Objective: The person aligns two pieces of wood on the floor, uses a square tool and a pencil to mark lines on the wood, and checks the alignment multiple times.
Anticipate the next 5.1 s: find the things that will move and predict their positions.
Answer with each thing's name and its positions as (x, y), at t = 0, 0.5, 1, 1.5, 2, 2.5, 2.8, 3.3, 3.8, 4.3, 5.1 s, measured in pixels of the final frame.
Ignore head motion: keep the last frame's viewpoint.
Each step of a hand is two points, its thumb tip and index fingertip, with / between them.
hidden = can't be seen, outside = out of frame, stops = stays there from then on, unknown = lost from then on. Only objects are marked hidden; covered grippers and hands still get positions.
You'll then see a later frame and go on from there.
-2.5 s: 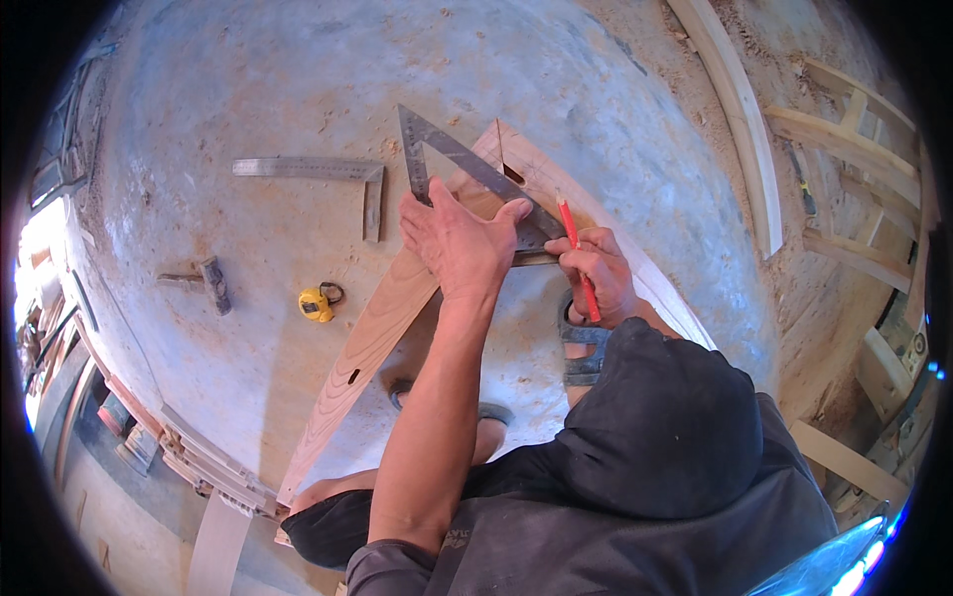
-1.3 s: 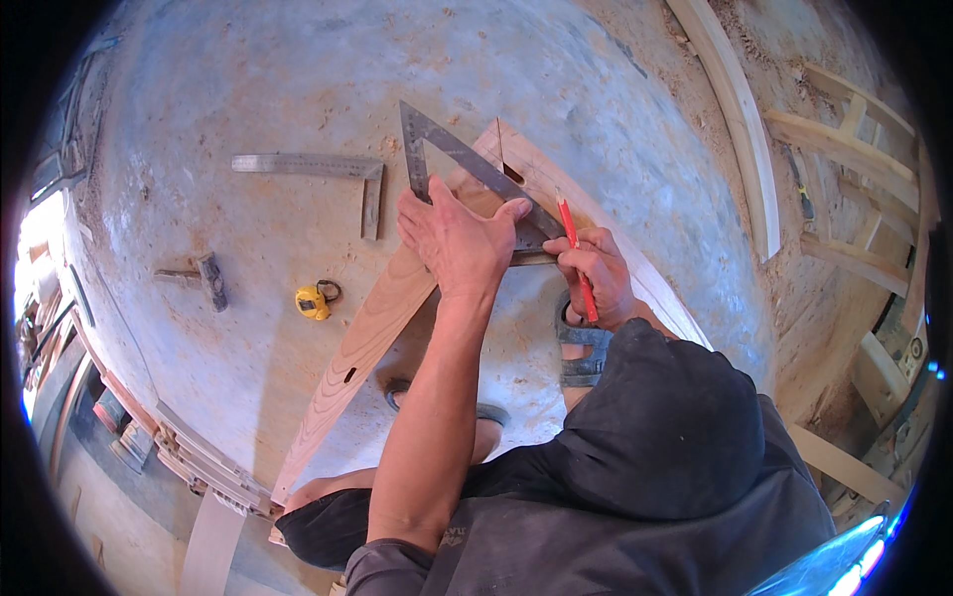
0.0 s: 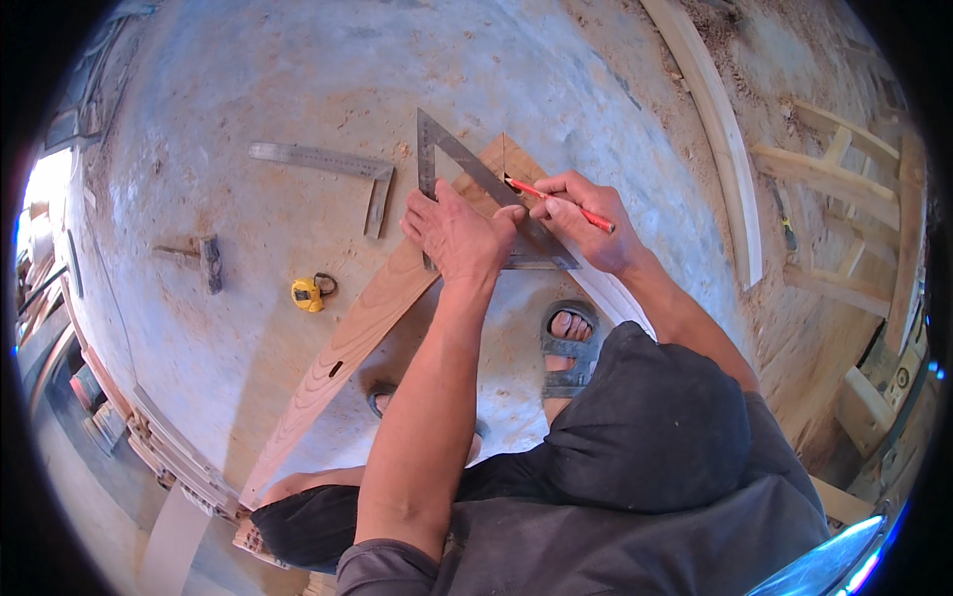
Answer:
metal triangle square: (474, 194) (472, 191) (474, 191) (474, 189) (403, 227) (332, 399) (410, 506) outside outside outside (280, 582)
red pencil: (560, 206) (547, 202) (559, 199) (573, 215) (685, 282) (723, 493) (692, 533) (645, 531) outside outside (245, 570)
left hand: (512, 212)/(447, 191) (510, 211)/(450, 193) (512, 209)/(449, 192) (511, 209)/(452, 192) (358, 243)/(365, 202) (325, 465)/(328, 438) (402, 556)/(403, 539) outside outside outside (286, 582)/(285, 574)
right hand: (550, 203)/(541, 192) (536, 202)/(524, 188) (545, 195)/(533, 190) (560, 213)/(548, 207) (702, 277)/(660, 252) (686, 530)/(696, 493) (676, 550)/(672, 548) (644, 547)/(648, 539) (465, 592)/(484, 583) outside (251, 572)/(250, 569)

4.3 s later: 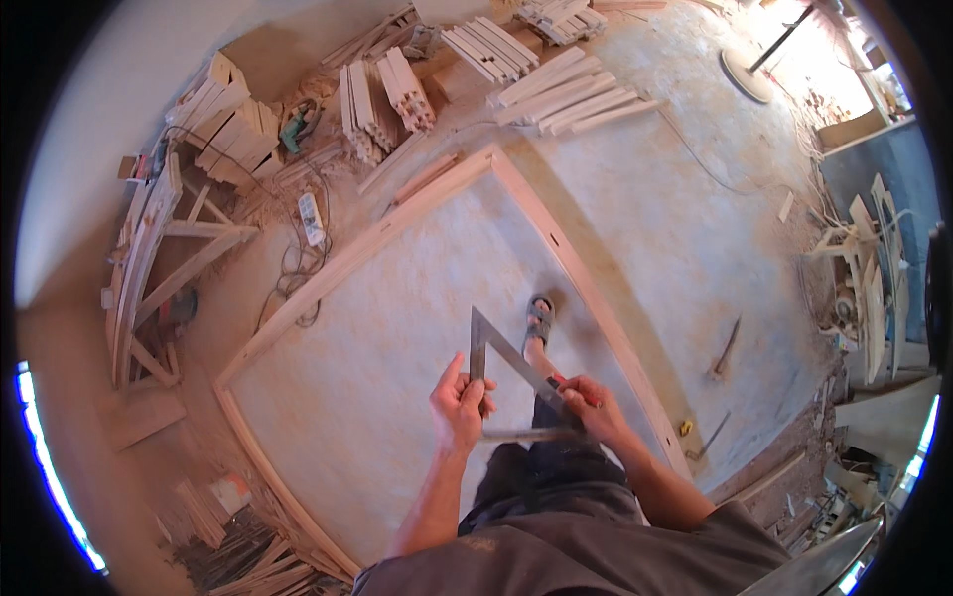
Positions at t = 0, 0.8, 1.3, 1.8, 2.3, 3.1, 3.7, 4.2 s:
metal triangle square: (517, 390) (454, 216) (462, 194) (471, 179) (478, 174) (488, 181) (494, 175) (495, 176)
red pencil: (570, 392) (531, 211) (522, 169) (506, 149) (507, 147) (532, 157) stops
left hand: (477, 379)/(459, 352) (423, 200)/(427, 197) (442, 185)/(446, 182) (457, 168)/(460, 165) (456, 165)/(459, 162) (467, 194)/(470, 194) (489, 180)/(487, 173) (485, 177)/(487, 168)
right hand: (566, 392)/(562, 395) (520, 215)/(522, 214) (513, 175)/(518, 166) (502, 161)/(499, 148) (504, 161)/(501, 148) (524, 156)/(526, 157) stops

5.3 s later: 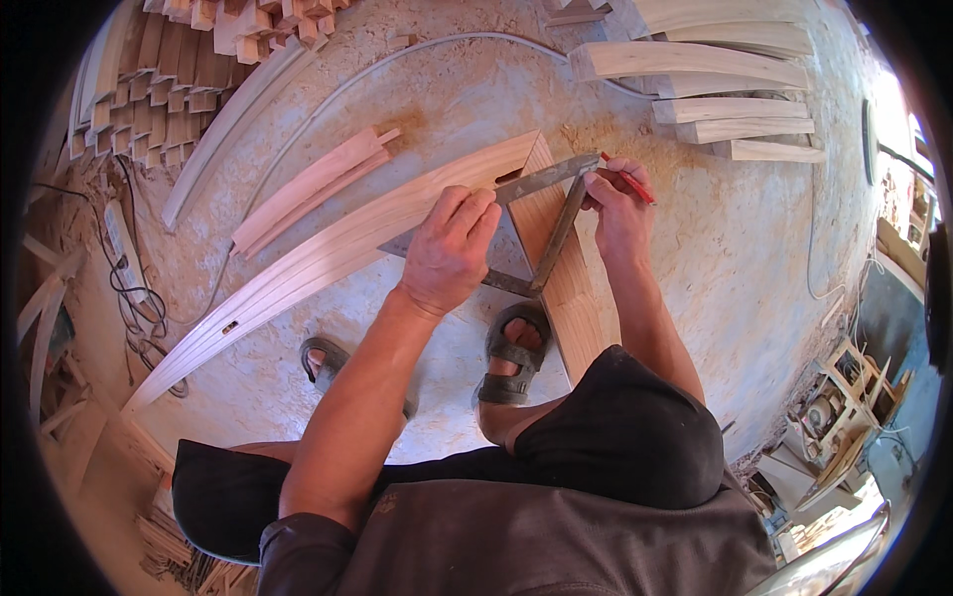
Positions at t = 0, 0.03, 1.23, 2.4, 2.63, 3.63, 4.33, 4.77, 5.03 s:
red pencil: (627, 177) (627, 177) (583, 157) (585, 157) (574, 153) (602, 189) stops
left hand: (477, 235)/(494, 205) (478, 235)/(494, 205) (479, 237)/(493, 209) (485, 237)/(495, 210) (483, 236)/(494, 209) (480, 224)/(498, 204) (477, 207)/(490, 195) stops
right hand: (592, 173)/(609, 164) (591, 173)/(608, 164) (557, 168)/(559, 162) (558, 164)/(563, 162) (553, 165)/(556, 162) (586, 164)/(586, 182) (586, 156)/(586, 173) stops

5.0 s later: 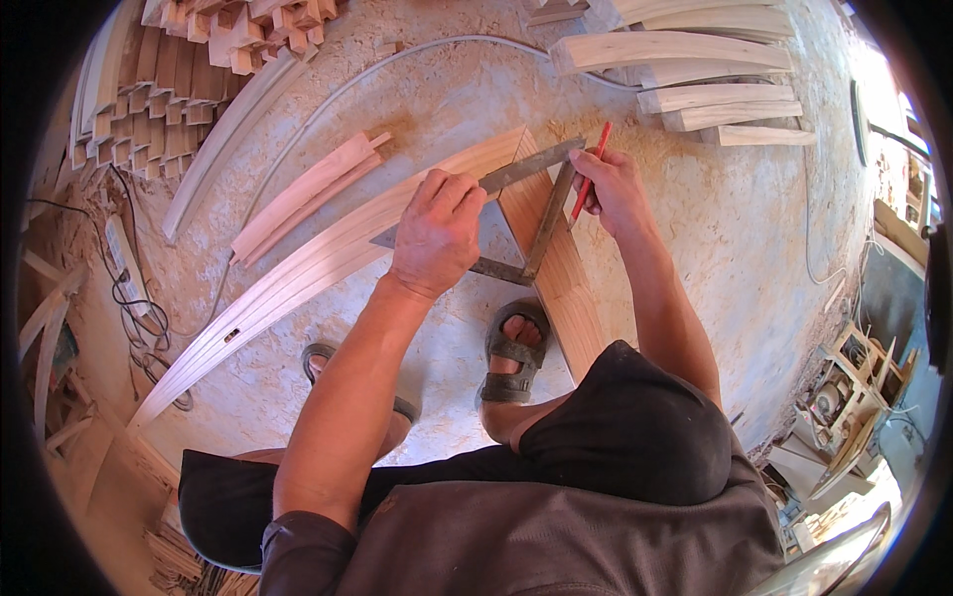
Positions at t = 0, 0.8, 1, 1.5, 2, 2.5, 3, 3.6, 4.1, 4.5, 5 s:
metal triangle square: (499, 216) (499, 216) (498, 216) (498, 216) (499, 216) (499, 216) (501, 241) (518, 303) (514, 305) (495, 305) (480, 308)
red pencil: (590, 174) (643, 164) (611, 142) (567, 136) (578, 127) (580, 120) (597, 166) (594, 232) (593, 224) (581, 242) (547, 275)
left hand: (471, 212)/(481, 196) (475, 219)/(479, 208) (476, 220)/(482, 206) (477, 222)/(481, 203) (479, 223)/(481, 206) (479, 223)/(482, 206) (475, 243)/(484, 226) (508, 203)/(460, 138) (508, 207)/(470, 153) (503, 210)/(466, 151) (489, 221)/(456, 156)
right hand: (573, 150)/(573, 165) (637, 135)/(625, 148) (600, 134)/(592, 138) (545, 141)/(542, 145) (553, 131)/(549, 135) (555, 127)/(553, 126) (580, 171)/(573, 185) (573, 240)/(577, 256) (572, 244)/(571, 242) (562, 260)/(559, 239) (535, 280)/(552, 244)

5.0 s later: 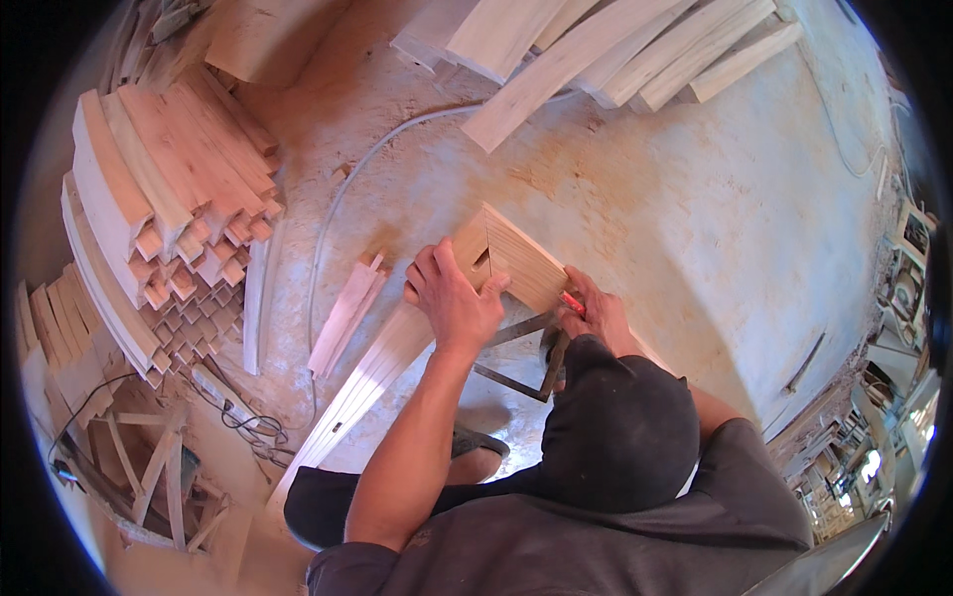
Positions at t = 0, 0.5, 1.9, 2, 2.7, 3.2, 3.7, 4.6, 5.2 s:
metal triangle square: (521, 353) (531, 353) (594, 483) (619, 486) outside outside (287, 592) (302, 515) (298, 510)
red pencil: (572, 302) (589, 300) hidden hidden outside outside (271, 595) (267, 528) (268, 497)
rectangular wooden frame: (487, 240) (489, 242) (269, 505) stops
left hand: (500, 281)/(445, 241) (505, 280)/(456, 241) outside outside outside outside outside (281, 505)/(273, 502) (272, 501)/(266, 495)
right hand: (562, 312)/(569, 269) (569, 309)/(576, 269) (672, 448)/(686, 456) (701, 456)/(708, 467) outside outside outside/(281, 593) (297, 508)/(297, 505) (274, 502)/(265, 495)

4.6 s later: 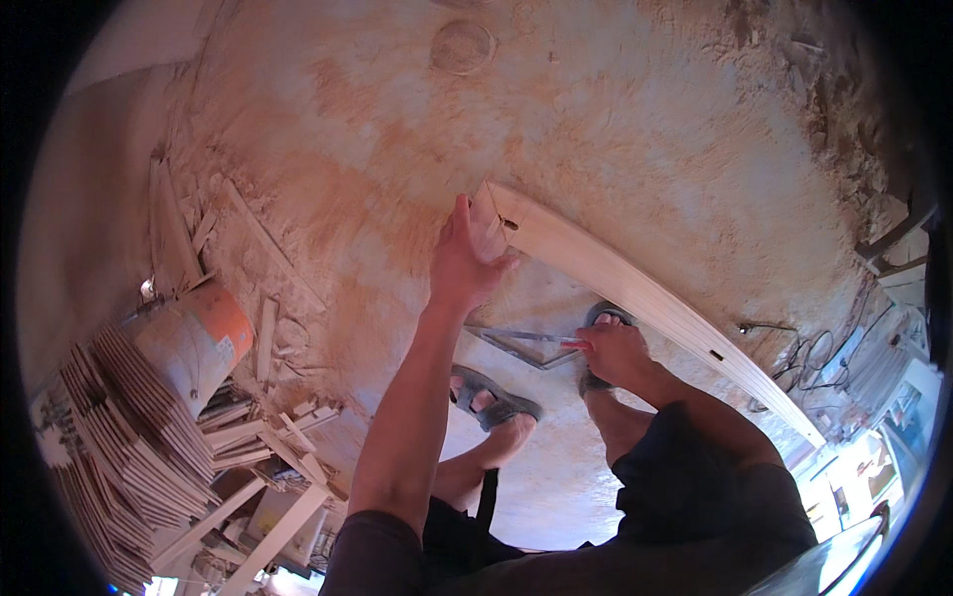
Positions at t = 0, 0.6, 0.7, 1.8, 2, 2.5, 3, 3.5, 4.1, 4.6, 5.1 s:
metal triangle square: (529, 344) (547, 332) (547, 332) (547, 332) (547, 332) (547, 332) (547, 332) (547, 332) (535, 335) (546, 334) (548, 335)
red pencil: (697, 394) (590, 239) (587, 244) (597, 257) (595, 250) (590, 223) (592, 220) (597, 215) (603, 214) (607, 211) (657, 190)
rectangular wooden frame: (497, 213) (513, 203) (510, 204) (510, 209) (510, 209) (511, 203) (511, 204) (511, 199) stops
left hand: (521, 259)/(469, 195) (508, 212)/(500, 169) (509, 212)/(495, 172) (544, 223)/(500, 185) (542, 220)/(500, 184) (523, 196)/(497, 178) (516, 194)/(489, 178) (533, 208)/(500, 178) (580, 351)/(577, 314) (578, 367)/(576, 338) (534, 340)/(541, 329)
right hand: (592, 347)/(592, 341) (584, 265)/(586, 220) (581, 268)/(583, 220) (581, 275)/(583, 229) (579, 269)/(581, 227) (575, 251)/(579, 220) (572, 244)/(573, 215) (577, 243)/(583, 212) (581, 239)/(587, 207) (582, 237)/(587, 203) (625, 205)/(624, 186)

